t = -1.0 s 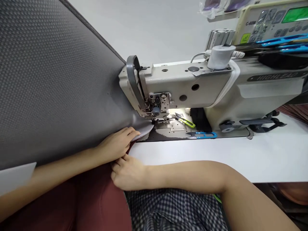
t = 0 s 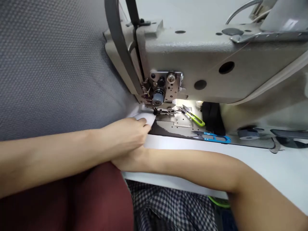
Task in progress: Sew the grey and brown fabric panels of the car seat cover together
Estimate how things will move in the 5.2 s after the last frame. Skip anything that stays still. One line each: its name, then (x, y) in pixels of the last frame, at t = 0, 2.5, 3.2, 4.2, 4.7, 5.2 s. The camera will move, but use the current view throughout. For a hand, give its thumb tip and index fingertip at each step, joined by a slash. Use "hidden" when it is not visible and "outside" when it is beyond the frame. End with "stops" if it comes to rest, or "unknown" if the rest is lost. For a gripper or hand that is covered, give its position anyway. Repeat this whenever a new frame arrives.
grey and brown car seat cover: (70, 119) (82, 117) (79, 119) (62, 118) (49, 122) (49, 136)
right hand: (117, 160)/(117, 158) (150, 141)/(143, 137) (154, 140)/(147, 133) (153, 146)/(141, 137) (144, 143)/(136, 134) (146, 143)/(138, 136)

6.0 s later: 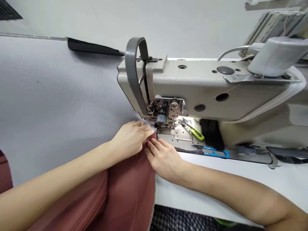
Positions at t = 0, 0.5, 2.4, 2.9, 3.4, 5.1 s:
grey and brown car seat cover: (77, 132) (76, 133) (56, 148) (62, 146) (68, 140) (70, 145)
left hand: (141, 136)/(150, 135) (148, 135)/(150, 137) unknown
right hand: (150, 156)/(146, 146) (153, 149)/(150, 145) (141, 168)/(135, 159) (136, 178)/(125, 163) (139, 171)/(133, 163) (137, 186)/(128, 173)

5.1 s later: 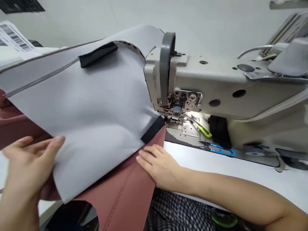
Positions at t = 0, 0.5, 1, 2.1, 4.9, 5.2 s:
grey and brown car seat cover: (91, 125) (74, 123) (72, 126) (94, 125) (99, 126) (101, 124)
right hand: (145, 170)/(137, 158) (137, 186)/(132, 170) (134, 180)/(129, 172) (133, 194)/(131, 193) (134, 185)/(132, 181) (132, 186)/(132, 182)

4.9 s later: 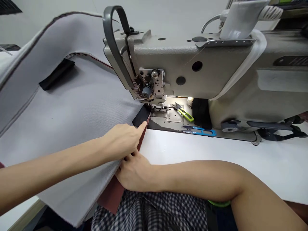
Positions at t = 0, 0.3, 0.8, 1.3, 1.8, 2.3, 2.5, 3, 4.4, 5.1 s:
grey and brown car seat cover: (75, 119) (77, 116) (82, 114) (86, 112) (91, 105) (92, 106) (91, 104) (87, 104) (82, 105) (79, 102)
left hand: (130, 140)/(145, 125) (135, 135)/(143, 126) (134, 136)/(144, 128) (138, 128)/(146, 119) (140, 124)/(146, 118) (133, 129)/(146, 124) (139, 122)/(145, 124) (141, 127)/(146, 123) (141, 115)/(147, 114) (143, 122)/(146, 116)
right hand: (118, 172)/(118, 170) (116, 173)/(118, 171) (117, 173)/(117, 170) (124, 164)/(120, 163) (125, 162)/(125, 161) (123, 166)/(125, 168) (118, 179)/(118, 181) (118, 181)/(121, 180) (125, 164)/(127, 165) (116, 166)/(115, 165)

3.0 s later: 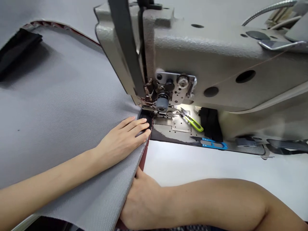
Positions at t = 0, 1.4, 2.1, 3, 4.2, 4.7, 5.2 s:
grey and brown car seat cover: (67, 109) (58, 108) (53, 107) (56, 102) (55, 89) (52, 89) (49, 89)
left hand: (143, 137)/(148, 132) (144, 122)/(149, 121) (146, 132)/(150, 124) (152, 123)/(150, 120) (138, 148)/(146, 143) unknown
right hand: (115, 211)/(117, 208) (122, 184)/(123, 184) (112, 194)/(109, 190) (116, 179)/(112, 172) (107, 182)/(116, 158) unknown

